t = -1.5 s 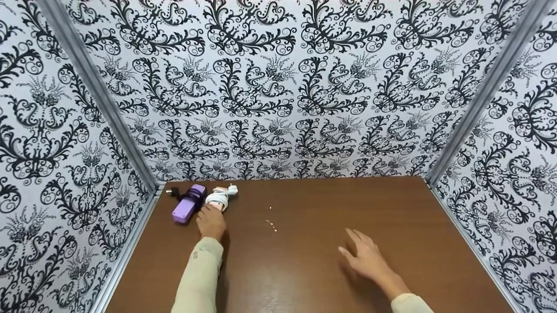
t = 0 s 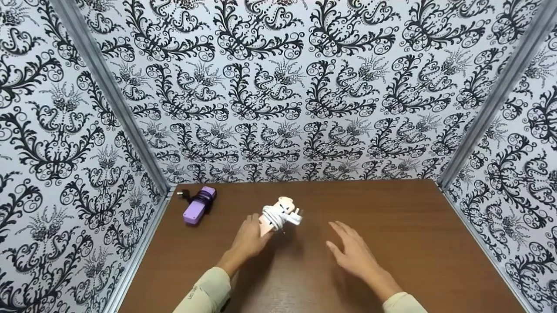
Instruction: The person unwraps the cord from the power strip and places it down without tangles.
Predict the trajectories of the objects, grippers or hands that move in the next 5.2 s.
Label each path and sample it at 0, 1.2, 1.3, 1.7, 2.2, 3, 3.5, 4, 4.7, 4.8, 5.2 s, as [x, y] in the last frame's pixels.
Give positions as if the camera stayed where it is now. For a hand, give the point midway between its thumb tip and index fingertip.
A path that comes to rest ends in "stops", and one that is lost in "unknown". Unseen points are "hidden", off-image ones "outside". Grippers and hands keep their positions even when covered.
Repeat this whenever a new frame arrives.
pink power strip with white cord: [274, 217] [295, 234] [294, 234] [288, 228] [274, 217] [276, 218] [280, 219] [287, 218] [291, 225] [292, 228] [286, 229]
left hand: [269, 229] [283, 241] [283, 241] [280, 236] [269, 229] [271, 230] [273, 231] [282, 230] [284, 236] [283, 238] [276, 238]
right hand: [330, 235] [312, 229] [314, 226] [335, 230] [341, 258] [338, 260] [332, 254] [302, 246] [301, 247] [303, 245] [313, 233]

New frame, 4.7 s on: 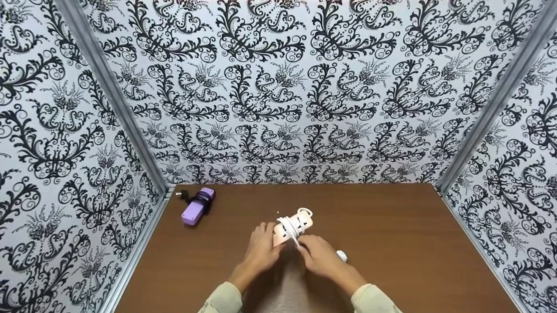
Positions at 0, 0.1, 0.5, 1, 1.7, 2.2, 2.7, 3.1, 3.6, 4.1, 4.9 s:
pink power strip with white cord: [290, 228] [291, 231] [285, 231] [276, 232] [267, 226] [266, 228] [271, 226] [277, 223] [280, 225] [280, 227] [281, 233]
left hand: [282, 238] [282, 240] [275, 241] [269, 240] [261, 237] [260, 238] [266, 236] [271, 234] [276, 236] [274, 239] [275, 244]
right hand: [299, 250] [301, 247] [312, 236] [326, 246] [334, 259] [334, 260] [329, 251] [306, 238] [292, 247] [295, 242] [312, 226]

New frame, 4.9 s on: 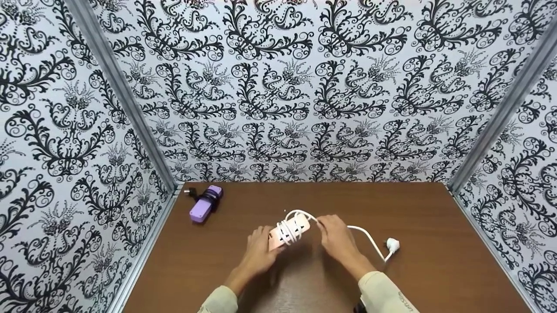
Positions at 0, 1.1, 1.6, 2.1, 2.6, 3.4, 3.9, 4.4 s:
pink power strip with white cord: [288, 232] [278, 229] [277, 229] [279, 228] [278, 225] [284, 225] stops
right hand: [319, 225] [341, 248] [341, 249] [340, 246] [338, 246] [296, 243] [298, 244] [305, 232]

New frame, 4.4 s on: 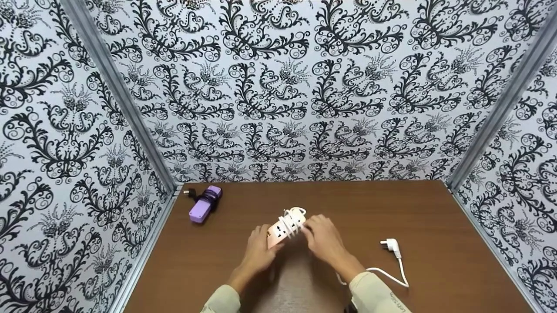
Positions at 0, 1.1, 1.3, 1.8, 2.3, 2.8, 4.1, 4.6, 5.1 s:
pink power strip with white cord: [285, 227] [276, 226] [274, 225] [273, 229] [271, 221] [279, 219] [281, 226] [270, 225] [270, 225]
left hand: [280, 239] [272, 237] [271, 238] [269, 242] [268, 235] [275, 233] [277, 241] [267, 237] [266, 237]
right hand: [304, 231] [339, 246] [339, 251] [338, 252] [328, 242] [309, 229] [318, 222] [329, 244] [328, 248]

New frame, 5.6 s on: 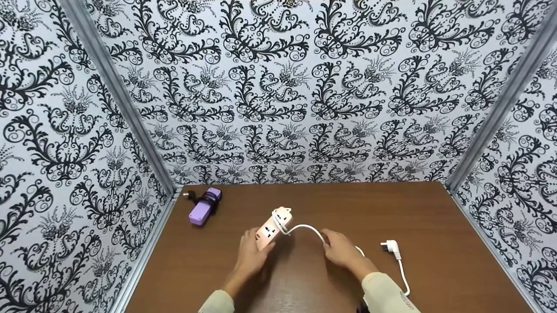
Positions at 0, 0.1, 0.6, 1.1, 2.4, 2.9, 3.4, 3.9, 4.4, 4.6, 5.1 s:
pink power strip with white cord: [272, 228] [273, 228] [281, 226] [279, 227] [262, 224] [263, 228] [257, 235] [246, 237] [246, 239] [246, 240] [245, 245]
left hand: [270, 240] [270, 239] [278, 239] [274, 240] [261, 238] [260, 238] [247, 242] [239, 242] [243, 244] [242, 245] [241, 250]
right hand: [323, 242] [320, 238] [303, 238] [302, 239] [337, 239] [335, 243] [342, 243] [348, 252] [342, 252] [346, 243] [392, 247]

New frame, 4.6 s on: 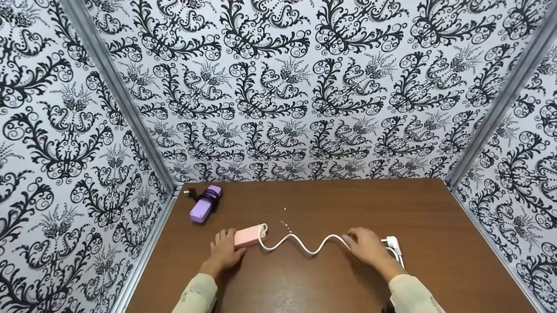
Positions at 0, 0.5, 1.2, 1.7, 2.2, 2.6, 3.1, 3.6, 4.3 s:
pink power strip with white cord: [247, 237] [246, 243] [247, 242] [239, 243] [240, 243] [240, 243] [238, 243] [253, 240] [260, 239]
left hand: [243, 242] [243, 247] [251, 246] [275, 237] [307, 240] [297, 238] [269, 220] [247, 222] [259, 229]
right hand: [347, 239] [393, 243] [347, 234] [309, 239] [351, 243] [373, 252] [389, 242] [400, 236] [403, 239]

